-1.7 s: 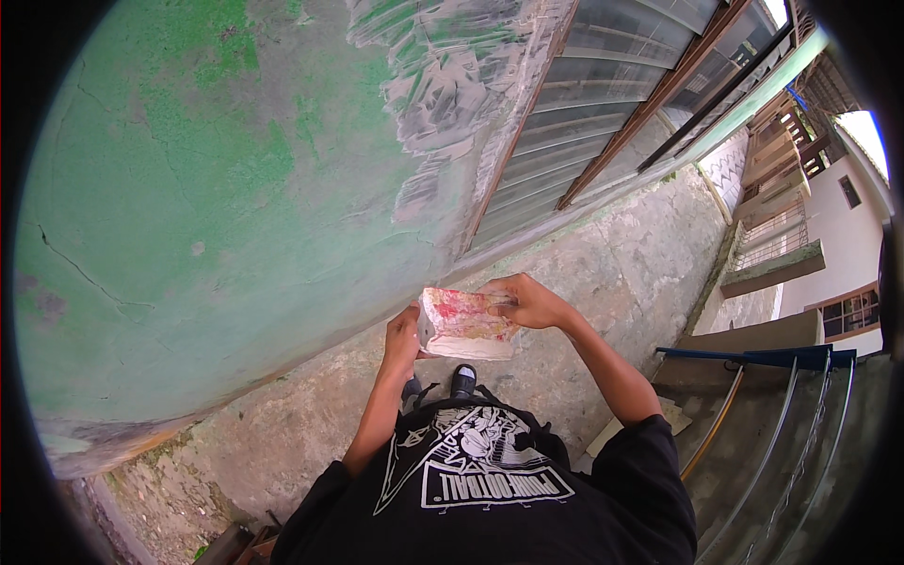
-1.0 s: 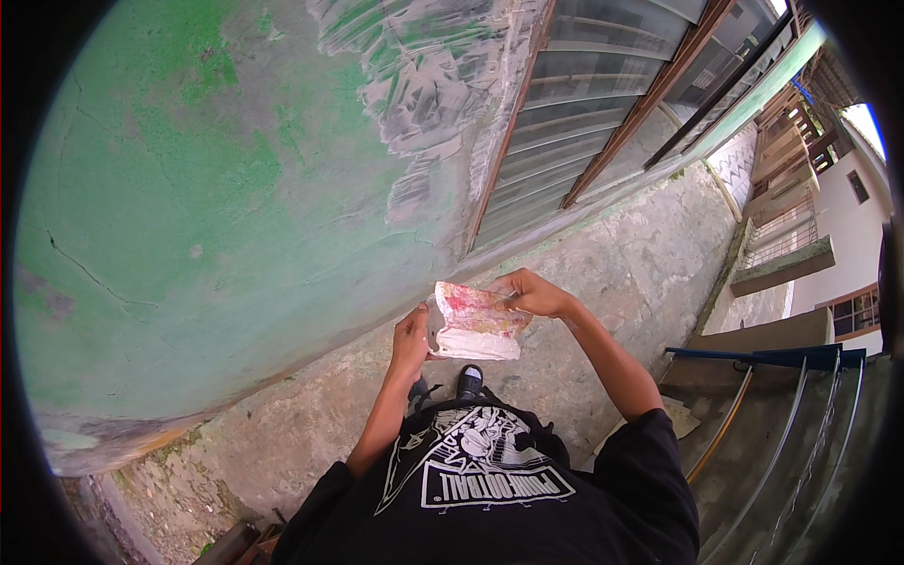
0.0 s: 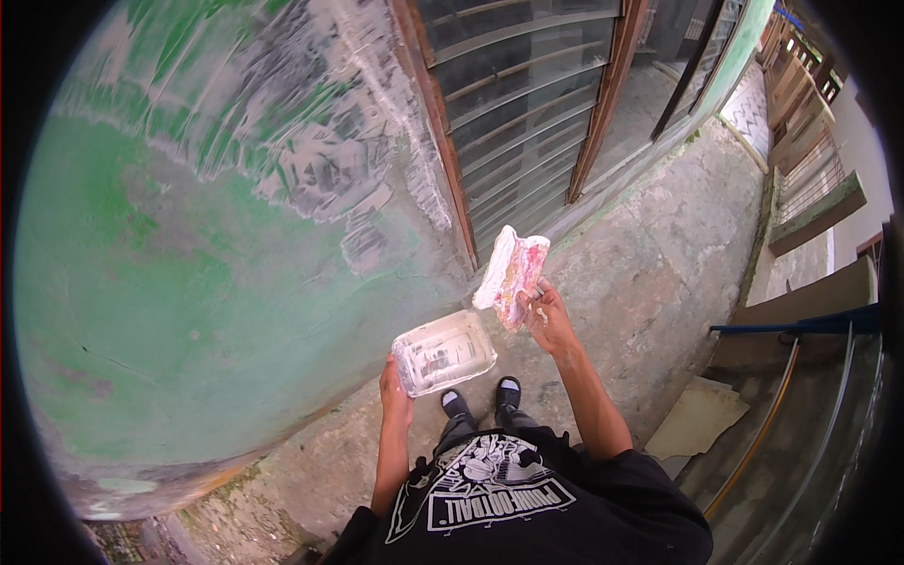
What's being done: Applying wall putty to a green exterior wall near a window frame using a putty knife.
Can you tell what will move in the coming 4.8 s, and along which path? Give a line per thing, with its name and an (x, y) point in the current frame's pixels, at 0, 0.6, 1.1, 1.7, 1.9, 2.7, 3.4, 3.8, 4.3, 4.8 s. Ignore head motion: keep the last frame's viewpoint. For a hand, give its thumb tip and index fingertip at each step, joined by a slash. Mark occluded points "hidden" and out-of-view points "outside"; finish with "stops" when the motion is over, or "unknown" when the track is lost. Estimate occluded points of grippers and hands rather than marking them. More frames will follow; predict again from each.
red-stained flat putty scraper: (516, 278) (477, 289) (467, 287) (441, 249) (439, 250) (430, 256) (432, 251) (426, 248) (442, 257) (443, 259)
clear plastic putty tub: (444, 353) (392, 389) (366, 398) (376, 404) (374, 405) (378, 410) (381, 413) (378, 418) (382, 416) (385, 415)
left hand: (389, 355)/(408, 346) (348, 383)/(365, 378) (331, 378)/(348, 379) (347, 378)/(362, 382) (346, 380)/(362, 384) (349, 381)/(363, 386) (352, 384)/(364, 389) (349, 387)/(361, 390) (355, 385)/(365, 387) (358, 384)/(368, 385)
right hand: (526, 297)/(523, 271) (468, 308)/(476, 292) (457, 303)/(466, 292) (435, 276)/(446, 254) (433, 280)/(441, 258) (429, 279)/(439, 257) (428, 275)/(440, 254) (425, 273)/(434, 251) (435, 282)/(444, 262) (440, 284)/(446, 264)

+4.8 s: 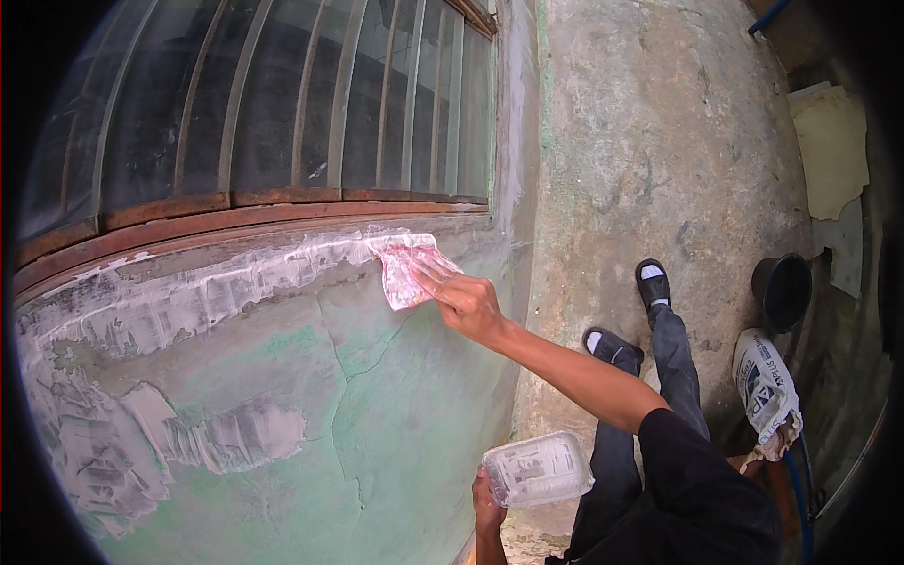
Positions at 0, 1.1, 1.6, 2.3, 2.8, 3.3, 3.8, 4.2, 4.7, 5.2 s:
red-stained flat putty scraper: (411, 268) (381, 273) (407, 256) (419, 268) (430, 265) (437, 260) (471, 245) (433, 265) (433, 278) (444, 248)
clear plastic putty tub: (538, 470) (546, 446) (552, 453) stops
left hand: (480, 469)/(495, 452) (488, 454)/(506, 443) (497, 458)/(515, 450) stops
right hand: (445, 296)/(418, 273) (425, 299)/(393, 278) (435, 288)/(414, 262) (451, 297)/(427, 274) (458, 295)/(435, 270) (471, 288)/(446, 263) (476, 262)/(475, 247) (434, 272)/(428, 265) (435, 288)/(429, 283) (479, 275)/(477, 259)

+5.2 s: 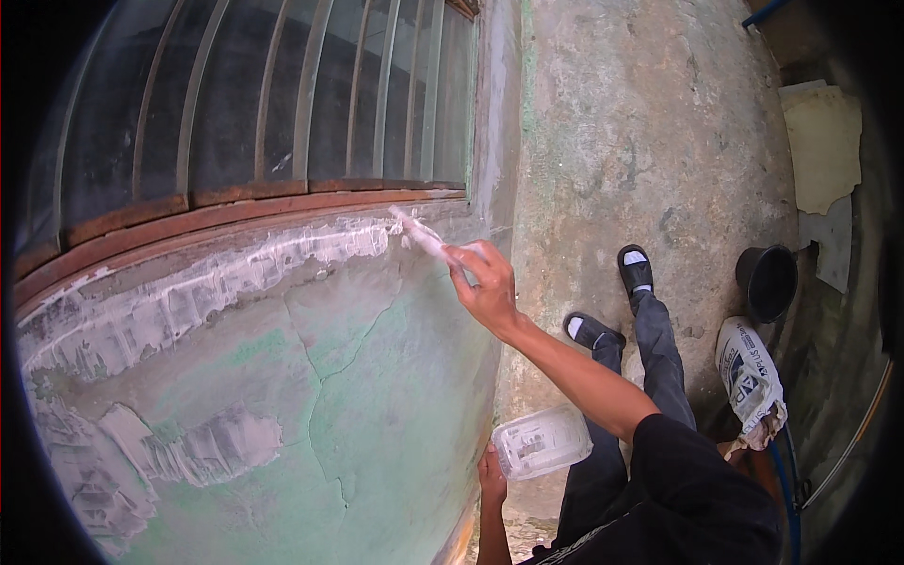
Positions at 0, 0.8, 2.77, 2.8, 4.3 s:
red-stained flat putty scraper: (422, 234) (519, 468) (502, 534) (502, 533) (443, 529)
clear plastic putty tub: (541, 442) (518, 420) (523, 492) (523, 492) (497, 472)
left hand: (488, 445)/(505, 440) (444, 442)/(459, 414) (447, 478)/(483, 453) (447, 478)/(483, 453) (400, 478)/(436, 455)
right hand: (459, 262)/(457, 247) (586, 459)/(549, 459) (544, 538)/(496, 519) (546, 537)/(498, 518) (504, 557)/(471, 526)

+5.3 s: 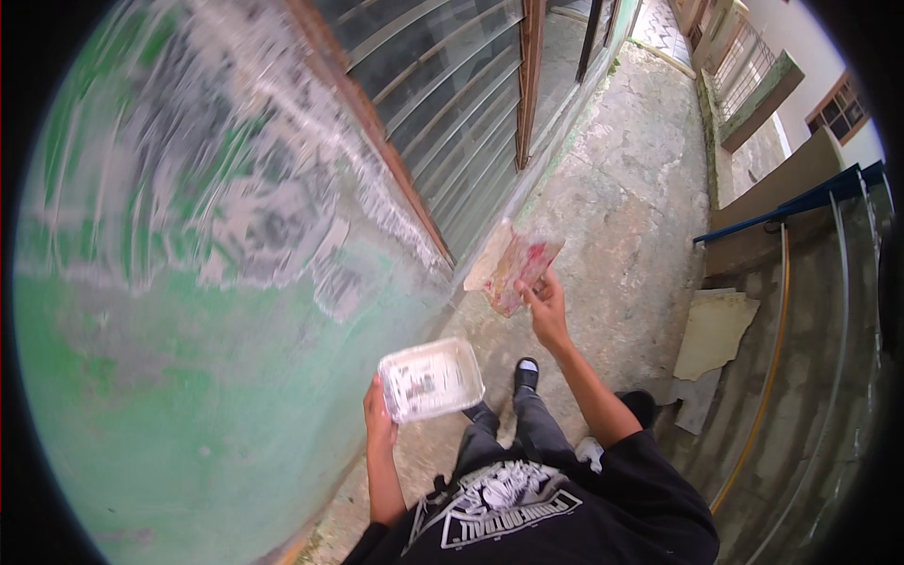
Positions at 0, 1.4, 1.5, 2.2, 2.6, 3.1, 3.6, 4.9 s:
red-stained flat putty scraper: (514, 268) (419, 284) (423, 284) (428, 278) (419, 300) (422, 297) stops
clear plastic putty tub: (431, 380) (415, 435) (414, 437) (412, 439) (409, 441) (412, 442) (416, 438) (421, 436)
right hand: (518, 285)/(523, 262) (419, 306)/(425, 283) (424, 306)/(429, 284) (426, 303)/(432, 282) (424, 317)/(426, 296) (425, 316)/(426, 295) stops

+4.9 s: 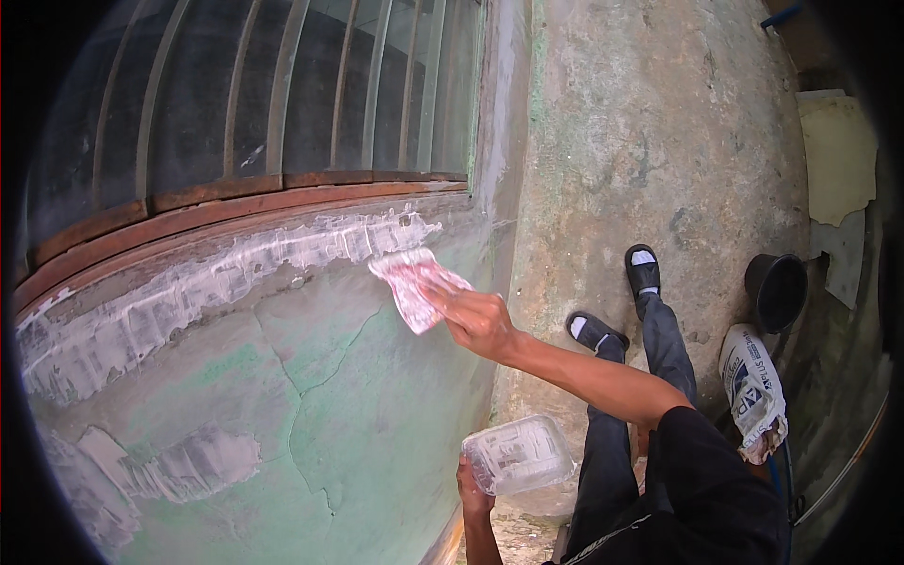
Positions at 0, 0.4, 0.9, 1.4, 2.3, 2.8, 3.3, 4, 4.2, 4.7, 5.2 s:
red-stained flat putty scraper: (418, 287) (387, 295) (383, 294) (434, 230) (427, 223) (444, 222) (453, 246) (460, 228) (464, 245) (456, 245) (474, 292)
clear plastic putty tub: (517, 455) (519, 458) (519, 460) (522, 459) (528, 456) (531, 454) (533, 455) (537, 456) (534, 453) (535, 450) (502, 446)
right hand: (445, 305)/(420, 280) (423, 319)/(389, 291) (422, 314)/(384, 292) (460, 263)/(437, 234) (466, 256)/(438, 224) (474, 256)/(449, 223) (481, 267)/(456, 243) (488, 256)/(469, 229) (489, 271)/(465, 245) (482, 277)/(458, 248) (497, 319)/(490, 289)

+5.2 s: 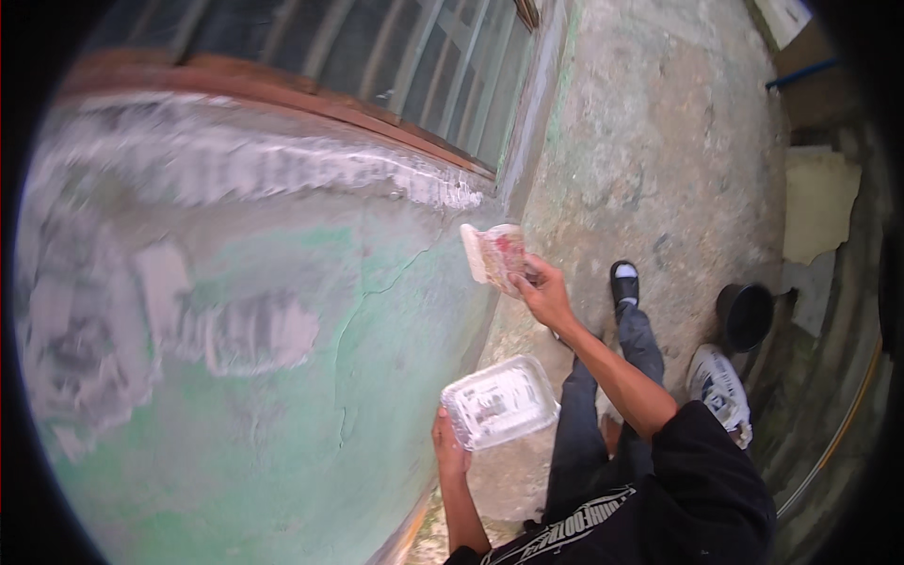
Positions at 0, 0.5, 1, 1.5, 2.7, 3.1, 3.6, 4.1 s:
red-stained flat putty scraper: (496, 258) (527, 412) (441, 507) (423, 535) (424, 452) (400, 477) (424, 472) (407, 489)
clear plastic putty tub: (499, 403) (511, 411) (499, 482) (487, 478) (517, 461) (494, 461) (483, 456) (491, 465)
left hand: (443, 410)/(460, 397) (419, 404)/(443, 371) (379, 454)/(417, 413) (369, 457)/(408, 424) (400, 444)/(453, 427) (382, 450)/(431, 421) (384, 447)/(434, 422) (387, 458)/(439, 432)
right hand: (512, 282)/(509, 258) (572, 429)/(555, 396) (505, 527)/(455, 495) (485, 553)/(416, 525) (495, 467)/(448, 436) (492, 508)/(435, 478) (511, 491)/(455, 471) (504, 516)/(441, 504)

